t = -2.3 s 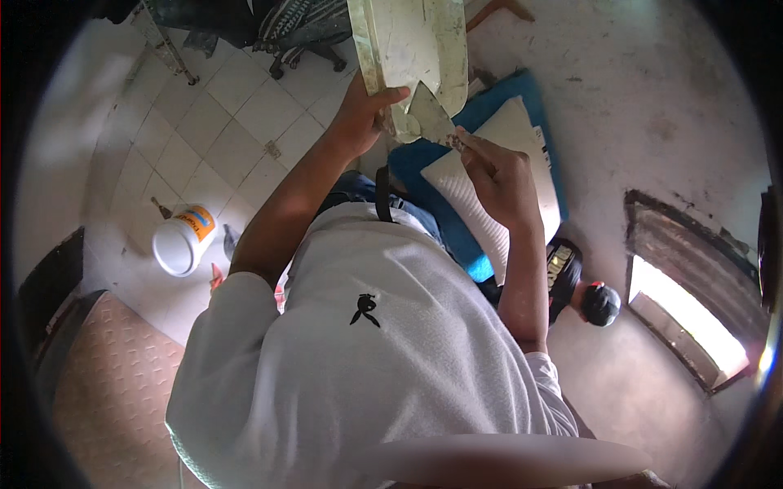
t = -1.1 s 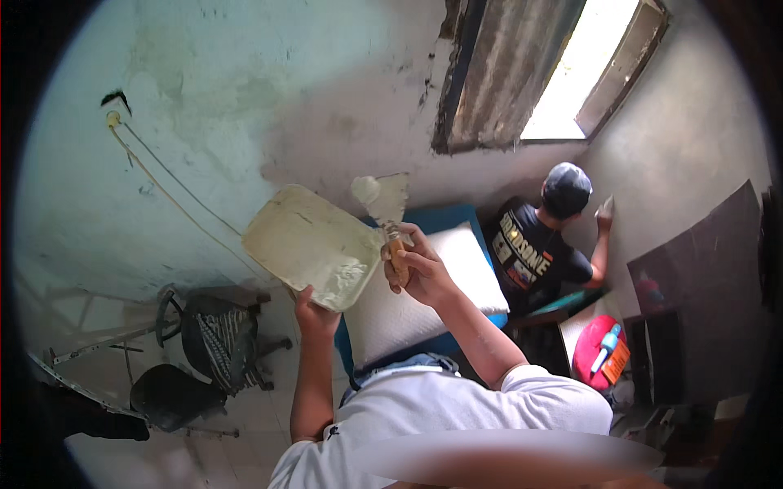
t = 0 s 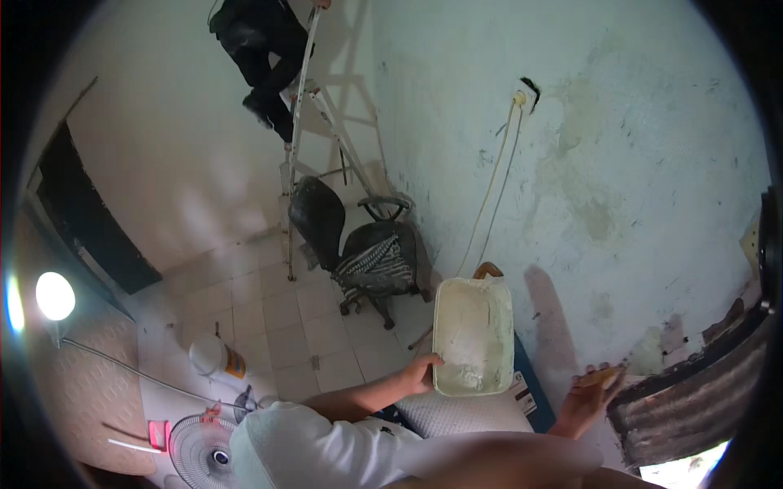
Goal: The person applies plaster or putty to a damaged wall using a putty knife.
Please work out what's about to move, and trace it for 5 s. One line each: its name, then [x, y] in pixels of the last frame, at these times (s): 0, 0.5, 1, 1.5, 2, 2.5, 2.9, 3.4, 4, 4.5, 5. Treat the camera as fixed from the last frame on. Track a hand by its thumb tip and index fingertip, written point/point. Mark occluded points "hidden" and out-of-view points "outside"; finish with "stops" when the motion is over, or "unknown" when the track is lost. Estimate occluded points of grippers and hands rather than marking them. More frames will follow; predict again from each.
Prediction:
pale plastic putty tray: [473, 336] [474, 335] [462, 338] [467, 336] [468, 335] [458, 332] [461, 335] [486, 316] [491, 333] [482, 335] [479, 338]
wooden-handled putty knife: [624, 366] [651, 359] [696, 340] [712, 326] [704, 314] [686, 330] [699, 311] [622, 363] [512, 383] [487, 388] [537, 385]
left hand: [443, 361]/[457, 355] [435, 354]/[458, 344] [427, 358]/[445, 342] [433, 358]/[453, 344] [432, 355]/[455, 343] [423, 355]/[444, 339] [425, 355]/[448, 342] [447, 338]/[470, 329] [473, 344]/[484, 335] [477, 353]/[476, 336] [459, 345]/[471, 345]
right hand: [604, 382]/[623, 367] [626, 363]/[647, 361] [676, 349]/[696, 345] [692, 336]/[709, 333] [682, 323]/[701, 318] [659, 339]/[680, 336] [676, 322]/[698, 316] [600, 389]/[617, 367] [518, 408]/[523, 390] [494, 407]/[497, 394] [539, 405]/[538, 392]

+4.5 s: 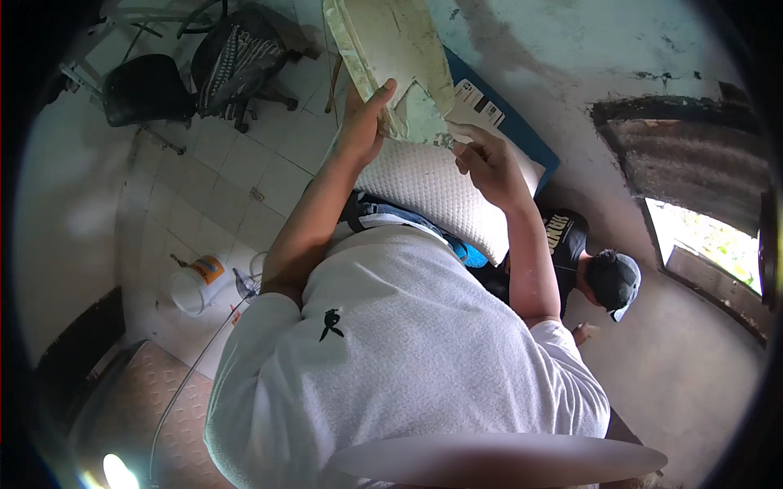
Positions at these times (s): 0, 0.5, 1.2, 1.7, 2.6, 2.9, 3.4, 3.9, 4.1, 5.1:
pale plastic putty tray: [389, 59] [390, 65] [382, 84] [380, 85] [382, 83] [379, 83] [386, 84] [408, 72] [408, 82] [440, 27]
wooden-handled putty knife: [433, 125] [500, 103] [680, 84] [676, 65] [680, 92] [698, 85] [666, 56] [686, 131] [716, 110] [586, 113]
left hand: [394, 84]/[382, 64] [366, 85]/[384, 78] [349, 109]/[366, 101] [347, 111]/[363, 99] [346, 107]/[364, 99] [343, 108]/[366, 98] [350, 110]/[373, 100] [366, 100]/[391, 91] [367, 107]/[391, 98] [387, 57]/[419, 47]
right hand: [455, 148]/[450, 128] [515, 130]/[506, 112] [653, 79]/[677, 87] [648, 62]/[673, 69] [648, 74]/[675, 90] [666, 65]/[695, 86] [625, 45]/[650, 48] [672, 135]/[686, 128] [695, 122]/[714, 117] [594, 155]/[591, 120]

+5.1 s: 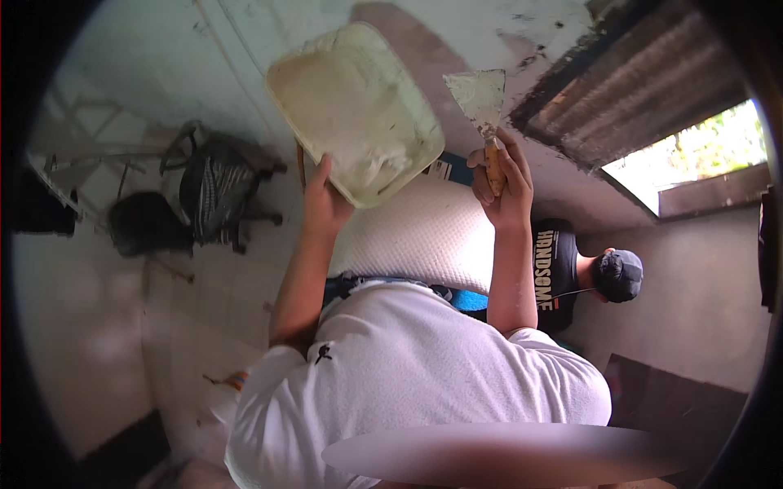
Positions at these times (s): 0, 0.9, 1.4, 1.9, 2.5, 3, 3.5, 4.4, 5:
pale plastic putty tray: [355, 115] [295, 146] [300, 141] [321, 140] [326, 166] hidden hidden [316, 151] [314, 100]
wooden-handled putty knife: [485, 122] [325, 199] [316, 205] [401, 165] [583, 31] outside outside [574, 50] [344, 160]
left hand: [324, 153]/[347, 137] [285, 172]/[290, 148] [292, 175]/[296, 156] [285, 165]/[312, 157] [293, 191]/[319, 180] unknown
right hand: [508, 150]/[492, 125] [352, 214]/[343, 200] [326, 217]/[326, 209] [408, 194]/[410, 178] [543, 40]/[570, 38] outside/[581, 2] outside [557, 67]/[570, 56] [372, 200]/[354, 172]

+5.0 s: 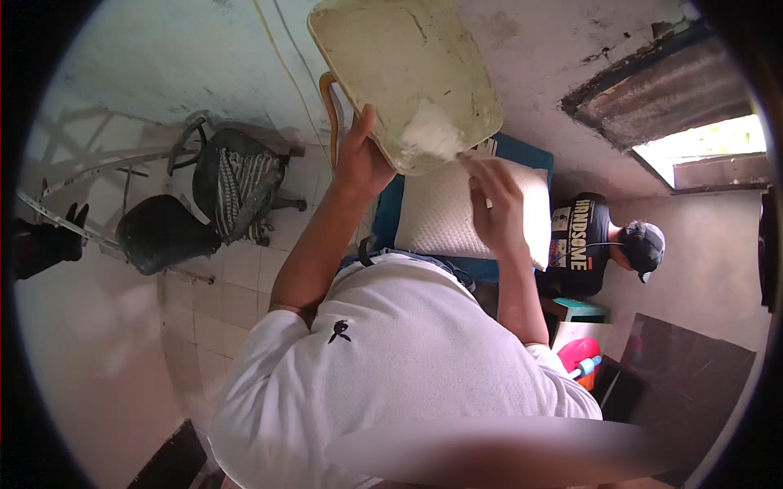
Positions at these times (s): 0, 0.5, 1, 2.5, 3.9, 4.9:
pale plastic putty tray: [406, 76] [353, 89] [303, 107] [290, 136] [329, 128] [374, 152]
wooden-handled putty knife: [447, 143] [438, 190] [426, 162] [326, 177] [379, 181] [643, 25]
right hand: [475, 185]/[464, 157] [472, 221]/[455, 200] [447, 182]/[431, 169] [351, 188]/[346, 177] [404, 190]/[390, 184] [621, 29]/[637, 25]

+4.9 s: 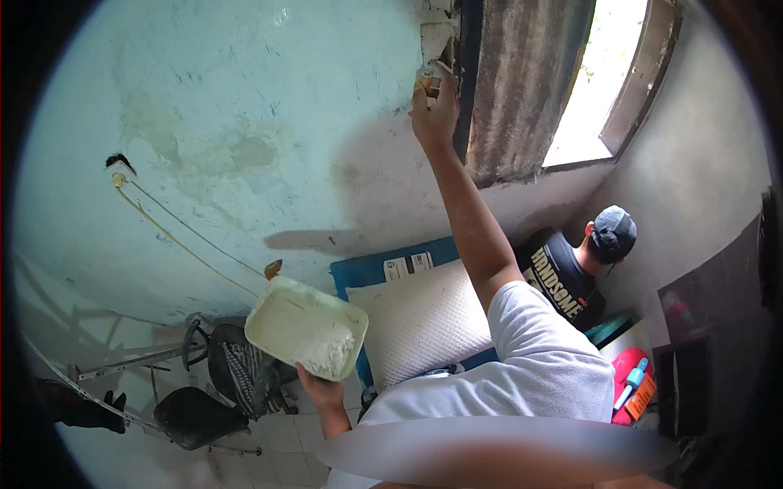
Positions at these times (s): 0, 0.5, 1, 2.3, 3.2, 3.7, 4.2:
pale plastic putty tray: [307, 328] [303, 342] [309, 333] [305, 273] [272, 302] [248, 333] [243, 357]
wooden-handled putty knife: [433, 61] [431, 41] [414, 74] [398, 209] [372, 289] [315, 308] [268, 371]
left hand: [298, 363]/[306, 339] [300, 377]/[300, 356] [299, 368]/[310, 345] [300, 318]/[305, 294] [260, 333]/[266, 303] [243, 362]/[244, 333] [252, 378]/[243, 355]
right hand: [419, 88]/[430, 67] [422, 70]/[430, 51] [410, 102]/[416, 81] [427, 228]/[404, 210] [384, 303]/[372, 297] [330, 314]/[323, 305] [285, 373]/[273, 364]

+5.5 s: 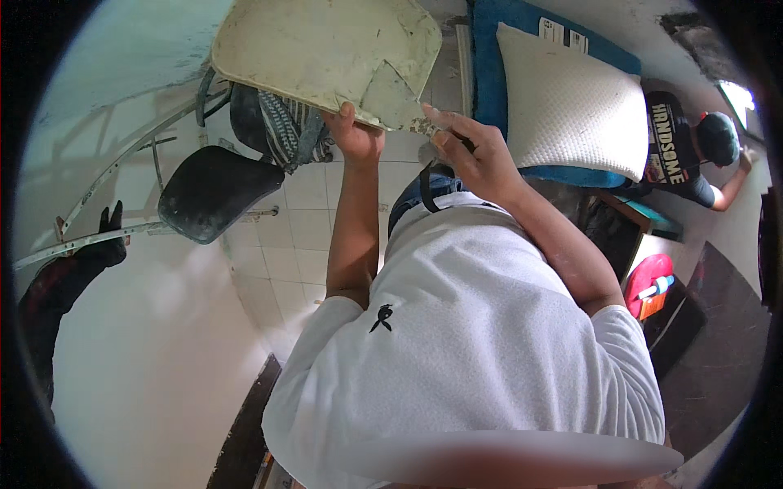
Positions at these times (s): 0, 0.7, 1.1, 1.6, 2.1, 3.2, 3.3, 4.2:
pale plastic putty tray: [327, 51] [365, 22] [471, 14] [528, 17] [481, 23] [498, 14] [499, 14] hidden
wooden-handled putty knife: [410, 112] [489, 77] [649, 46] hidden hidden hidden hidden hidden
left hand: [347, 106]/[325, 71] [335, 76]/[352, 44] [436, 52]/[452, 30] [506, 52]/[512, 29] [468, 69]/[467, 38] [485, 57]/[482, 25] [488, 57]/[482, 23] unknown
right hand: [441, 134]/[426, 113] [521, 100]/[498, 75] [658, 78]/[648, 45] unknown

